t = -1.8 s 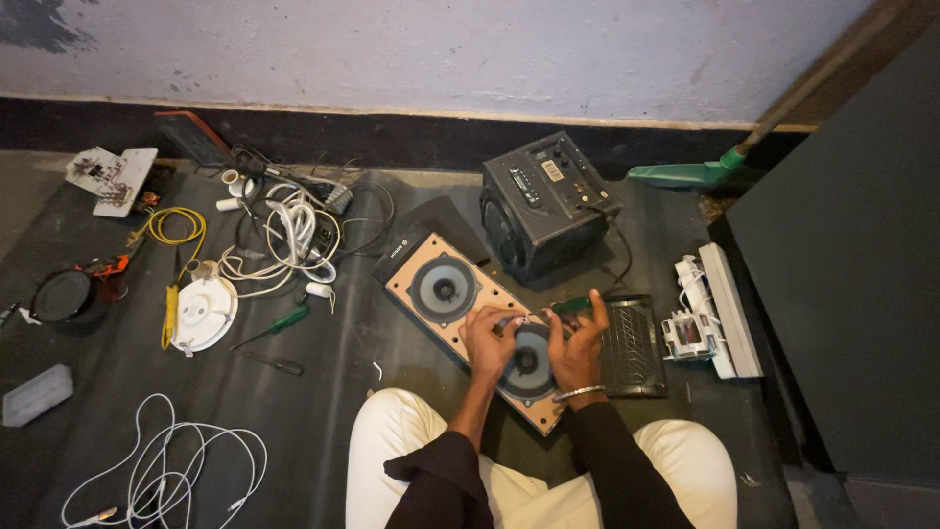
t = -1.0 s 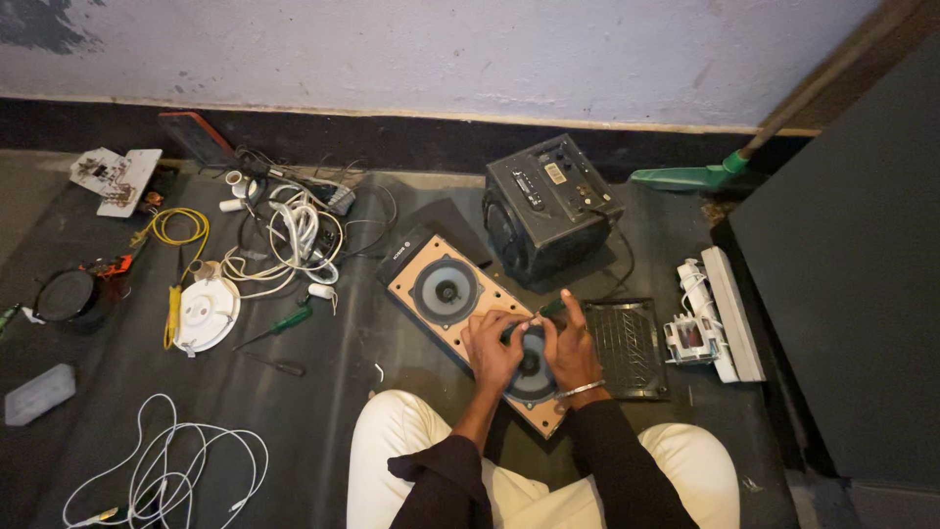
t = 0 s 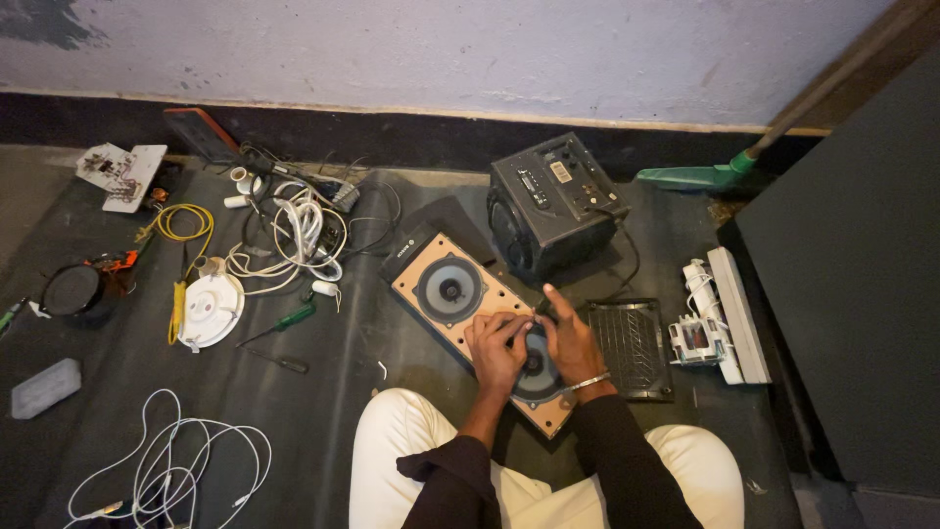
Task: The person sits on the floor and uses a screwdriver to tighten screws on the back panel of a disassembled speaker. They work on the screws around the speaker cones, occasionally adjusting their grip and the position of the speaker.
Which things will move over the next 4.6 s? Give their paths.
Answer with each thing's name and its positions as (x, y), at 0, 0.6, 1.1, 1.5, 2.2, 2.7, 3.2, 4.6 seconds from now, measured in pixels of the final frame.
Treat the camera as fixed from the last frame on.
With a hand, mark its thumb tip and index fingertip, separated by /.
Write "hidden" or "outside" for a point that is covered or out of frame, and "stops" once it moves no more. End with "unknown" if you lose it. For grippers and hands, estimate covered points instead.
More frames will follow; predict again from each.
right hand: (540, 318)/(551, 285) (538, 323)/(540, 292) (537, 316)/(546, 295) (532, 314)/(539, 286) (540, 309)/(546, 291) (540, 311)/(539, 292) (544, 312)/(544, 295) (536, 316)/(539, 303)

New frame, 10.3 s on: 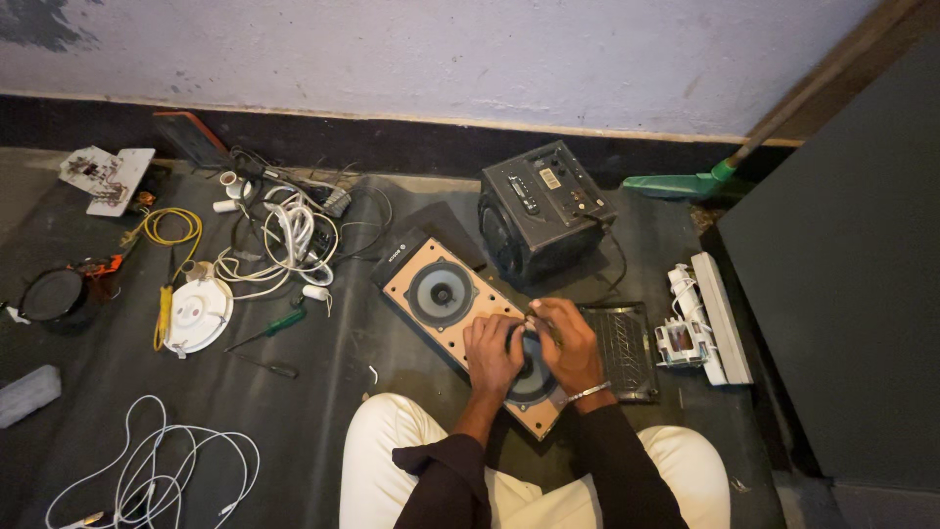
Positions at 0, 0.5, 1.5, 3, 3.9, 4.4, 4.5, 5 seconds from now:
green-handled screwdriver: (530, 314) (530, 318) (528, 317) (560, 337) (566, 337) stops
left hand: (520, 329)/(518, 322) (520, 329)/(520, 325) (522, 332)/(516, 324) (512, 325)/(513, 318) (498, 317)/(496, 315) (509, 323)/(506, 321) stops
right hand: (538, 321)/(538, 305) (537, 332)/(530, 310) (526, 325)/(527, 310) (570, 340)/(588, 329) (577, 339)/(592, 335) (583, 339)/(597, 336) stops

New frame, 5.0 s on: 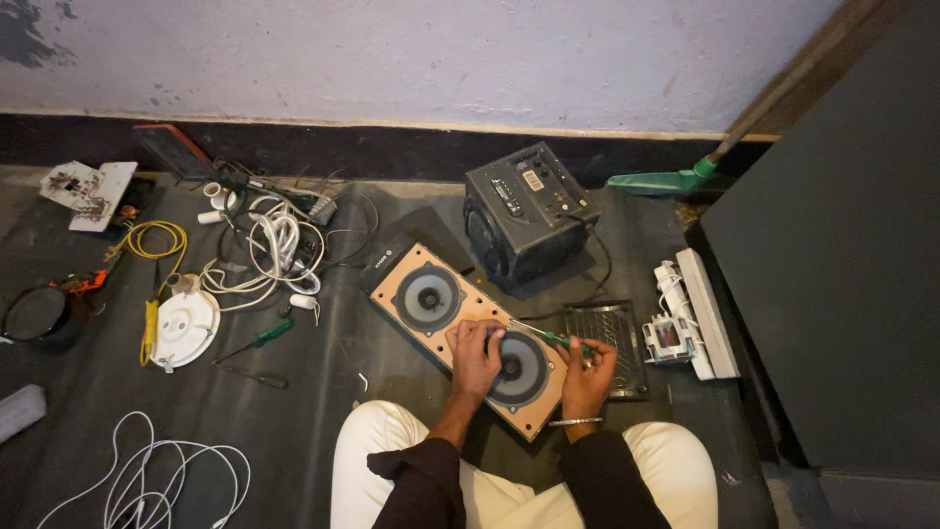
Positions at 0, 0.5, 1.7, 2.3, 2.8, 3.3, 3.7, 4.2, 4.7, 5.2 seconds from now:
green-handled screwdriver: (557, 339) (555, 341) (556, 340) (556, 339) (554, 339) (551, 338) (543, 340) (516, 331) (503, 326) (513, 325)
right hand: (574, 341)/(585, 340) (573, 342)/(586, 340) (574, 343)/(586, 341) (578, 343)/(591, 340) (574, 343)/(589, 339) (566, 343)/(584, 338) (552, 347)/(561, 337) (517, 340)/(522, 325) (506, 328)/(498, 303) (522, 324)/(519, 307)

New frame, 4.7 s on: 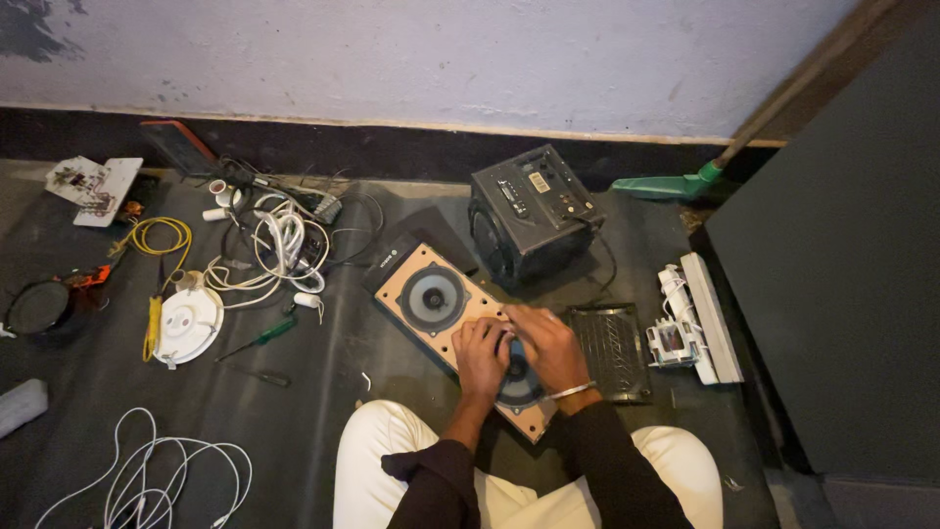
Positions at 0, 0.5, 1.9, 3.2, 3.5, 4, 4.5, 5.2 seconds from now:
right hand: (517, 327)/(509, 302) (534, 323)/(530, 307) (518, 333)/(514, 317) stops

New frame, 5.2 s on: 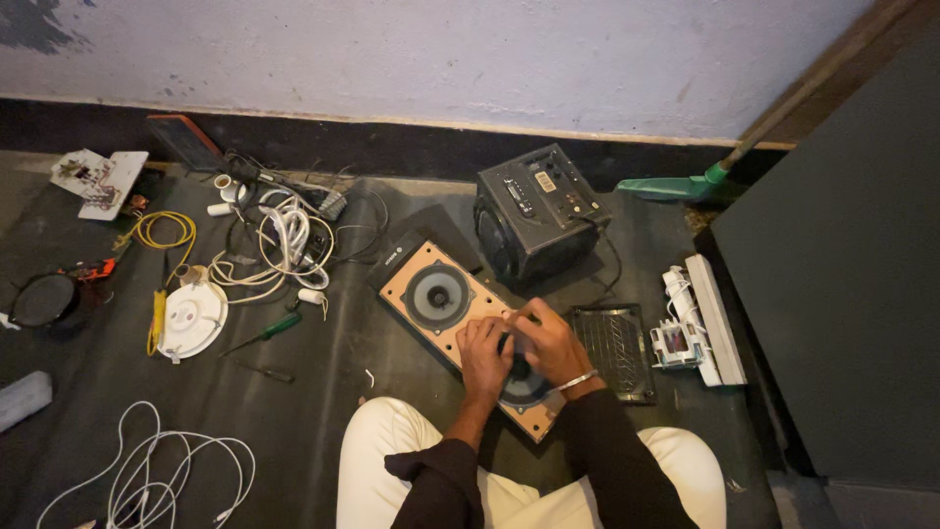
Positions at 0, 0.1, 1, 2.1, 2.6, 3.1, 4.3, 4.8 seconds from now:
right hand: (527, 341)/(509, 315) (518, 328)/(509, 309) (511, 320)/(513, 313) (523, 325)/(513, 308) (519, 321)/(515, 305) (523, 320)/(526, 301) (516, 324)/(514, 308) (517, 328)/(516, 311)

